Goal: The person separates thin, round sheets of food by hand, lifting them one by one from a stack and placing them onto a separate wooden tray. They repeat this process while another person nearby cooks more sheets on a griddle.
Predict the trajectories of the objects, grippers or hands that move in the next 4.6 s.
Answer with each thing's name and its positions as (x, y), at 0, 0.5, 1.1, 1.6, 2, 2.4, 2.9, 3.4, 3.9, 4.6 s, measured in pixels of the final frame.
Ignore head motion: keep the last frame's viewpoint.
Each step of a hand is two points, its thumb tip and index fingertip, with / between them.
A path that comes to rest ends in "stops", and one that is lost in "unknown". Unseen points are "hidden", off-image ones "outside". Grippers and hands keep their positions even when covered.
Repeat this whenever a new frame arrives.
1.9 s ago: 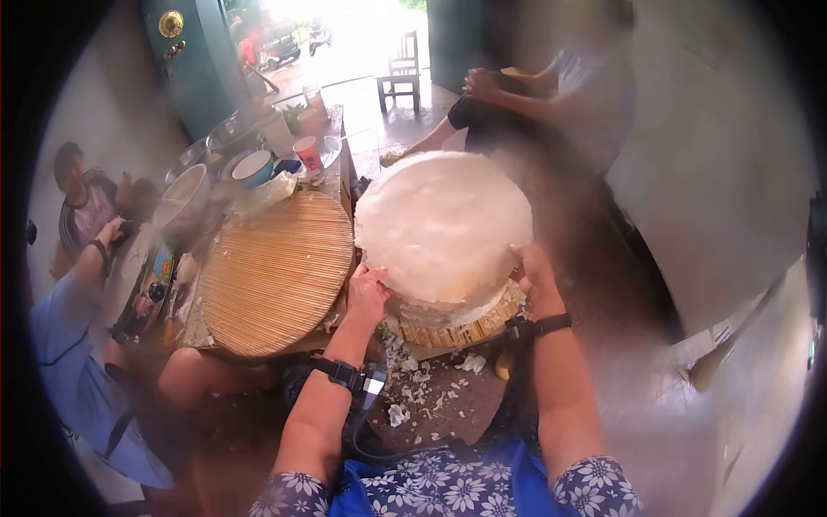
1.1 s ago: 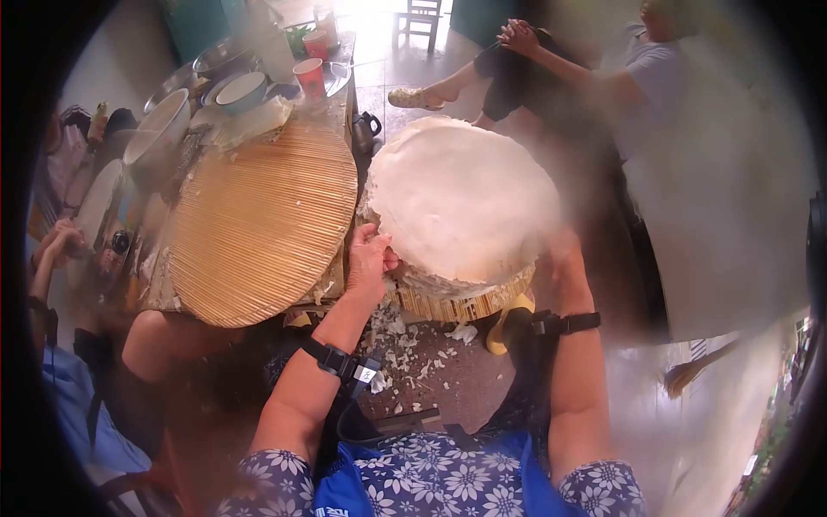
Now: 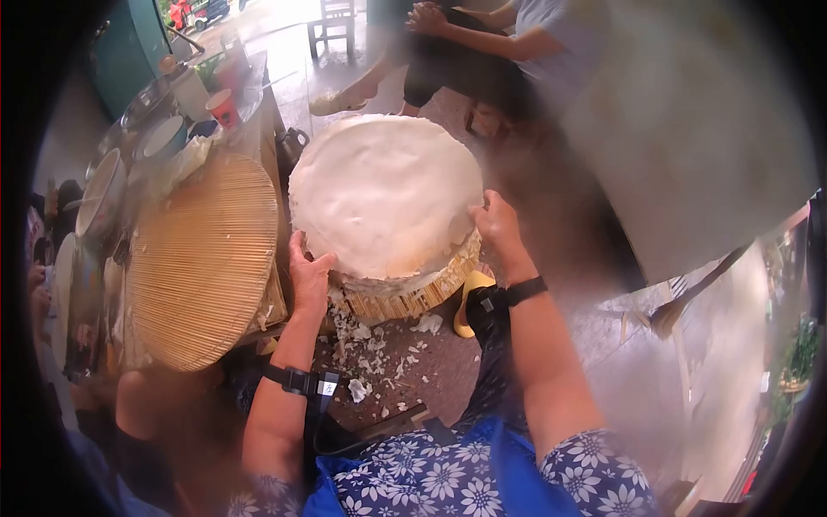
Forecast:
left hand: (332, 256)/(300, 230) (333, 260)/(304, 233) (328, 267)/(300, 238) (329, 303)/(317, 268) (341, 336)/(349, 314) (354, 380)/(357, 358) (338, 366)/(345, 341) (339, 314)/(328, 280) (325, 276)/(303, 247) (321, 273)/(305, 251)
right hand: (474, 207)/(484, 195) (458, 166)/(468, 160) (449, 171)/(452, 150) (380, 292)/(371, 280) (356, 278)/(345, 266) (264, 335)/(255, 327) (392, 276)/(391, 270) (415, 216)/(416, 216) (464, 207)/(463, 206) (472, 216)/(482, 206)

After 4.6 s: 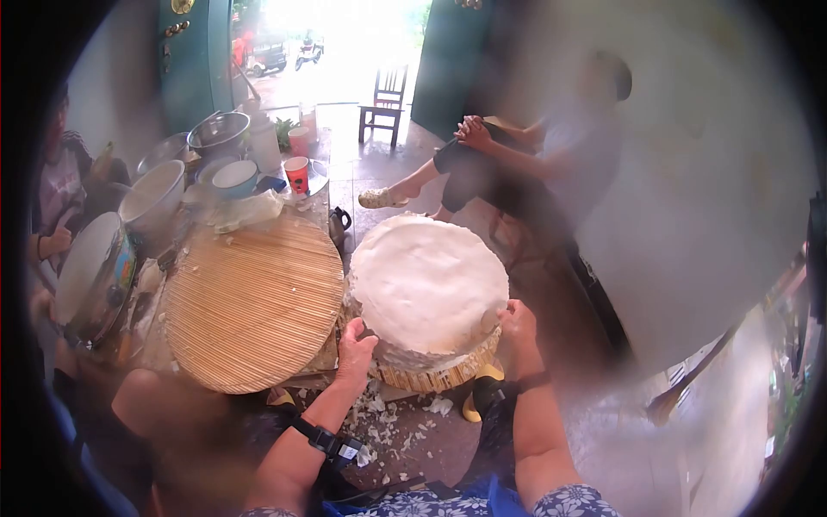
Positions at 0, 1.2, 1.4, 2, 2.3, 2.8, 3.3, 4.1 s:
left hand: (373, 339)/(359, 319) (367, 313)/(364, 305) (375, 307)/(366, 299) (389, 311)/(384, 302) (397, 318)/(393, 307) (392, 326)/(393, 316) (387, 314)/(388, 306) (381, 310)/(381, 296)
right hand: (500, 311)/(507, 304) (506, 307)/(509, 306) (506, 306)/(507, 307) (515, 302)/(513, 302) (520, 299)/(518, 297) (514, 303)/(513, 295) stops

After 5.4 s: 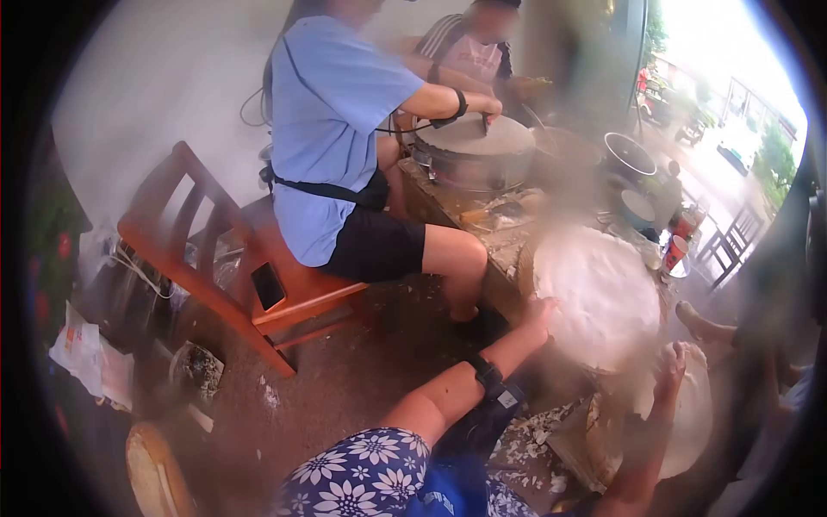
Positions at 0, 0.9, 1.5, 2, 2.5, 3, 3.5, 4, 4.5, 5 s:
left hand: (557, 300)/(552, 292) (547, 300)/(548, 296) (549, 298)/(548, 293) (548, 300)/(549, 290) (542, 293)/(544, 285) (549, 298)/(551, 289) (548, 303)/(546, 295) (546, 308)/(543, 311) (540, 313)/(538, 317) (560, 317)/(562, 319)
right hand: (670, 347)/(672, 340) (591, 437)/(588, 432) (601, 440)/(598, 435) stops

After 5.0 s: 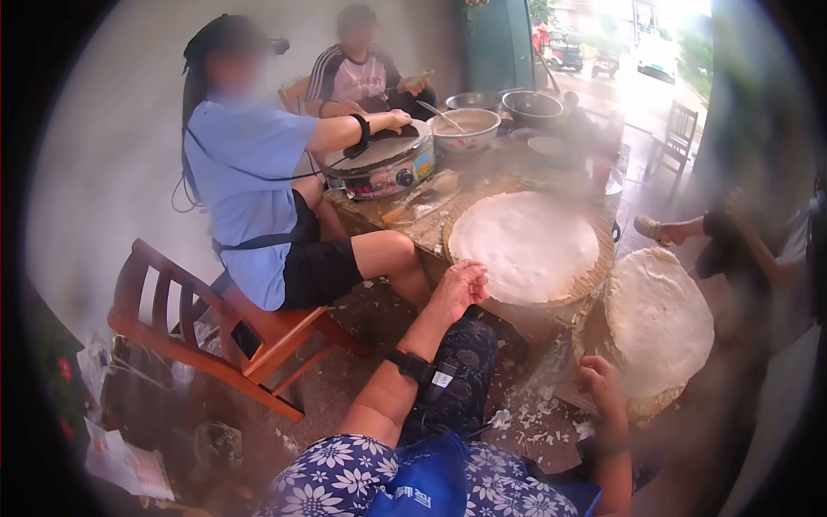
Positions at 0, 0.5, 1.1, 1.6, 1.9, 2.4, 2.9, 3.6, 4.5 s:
left hand: (481, 268)/(483, 270) (593, 336)/(597, 330) (606, 334)/(607, 320) (609, 329)/(603, 310) (610, 329)/(606, 314) (610, 328)/(608, 315) (615, 321)/(617, 311) (619, 315)/(621, 309) (632, 319)/(635, 298)
right hand: (585, 368)/(581, 366) (593, 372)/(590, 367) (665, 346)/(662, 339) (707, 365)/(706, 364) (702, 367)/(701, 365) (698, 368)/(699, 365) (697, 365)/(698, 365) (705, 356)/(702, 361) (705, 347)/(710, 336)

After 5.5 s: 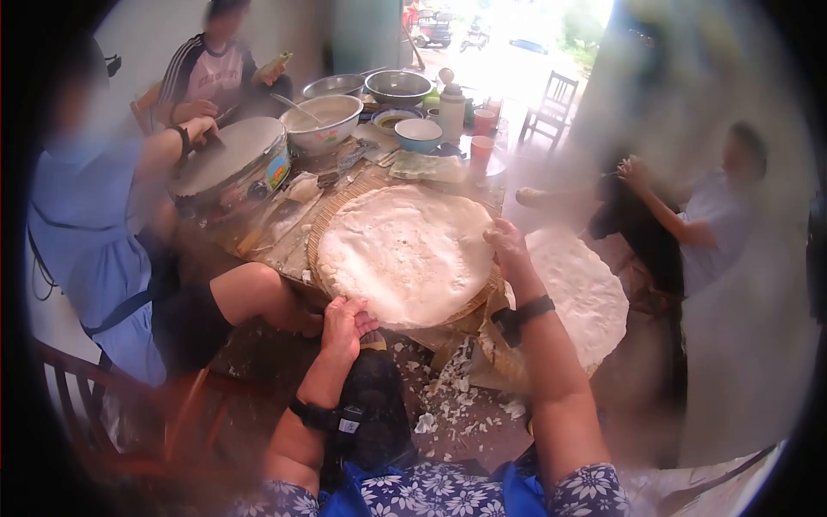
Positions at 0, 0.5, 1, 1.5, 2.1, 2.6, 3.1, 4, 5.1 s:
left hand: (362, 299)/(361, 295) (362, 300)/(358, 296) (347, 287)/(347, 282) (344, 281)/(343, 278) (348, 285)/(349, 284) (361, 297)/(357, 295) (359, 297)/(358, 296) (357, 301)/(356, 300) (350, 303)/(352, 304)
right hand: (485, 232)/(485, 220) (544, 343)/(537, 336) (581, 363)/(578, 360) (760, 435)/(768, 412) unknown

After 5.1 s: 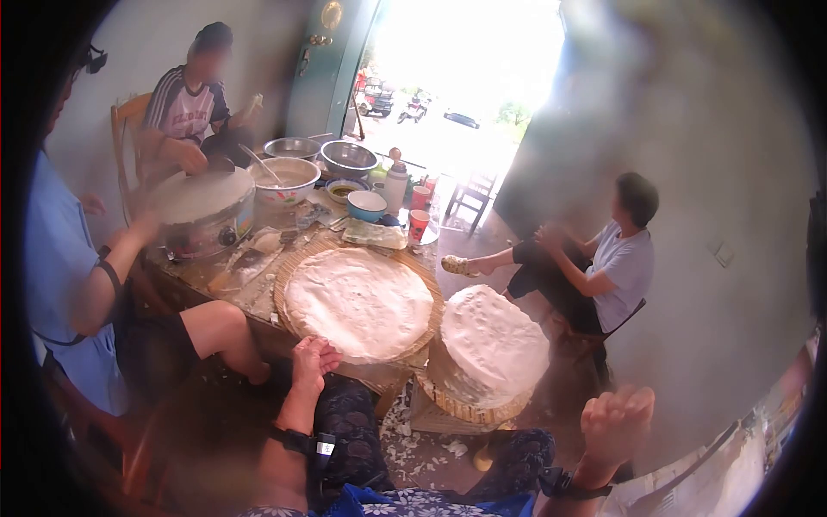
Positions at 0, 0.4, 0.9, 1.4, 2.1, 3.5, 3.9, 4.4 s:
left hand: (322, 339)/(323, 340) (321, 339)/(322, 340) (322, 338)/(322, 340) (318, 340)/(322, 341) (307, 347)/(314, 348) (335, 338)/(331, 329) (300, 330)/(287, 314) (301, 318)/(289, 299)
right hand: (650, 420)/(630, 407) (647, 428)/(624, 410) (616, 409)/(610, 364) (547, 256)/(563, 214) (525, 241)/(539, 207) (561, 330)/(568, 301) (491, 330)/(485, 325) (444, 313)/(444, 307)

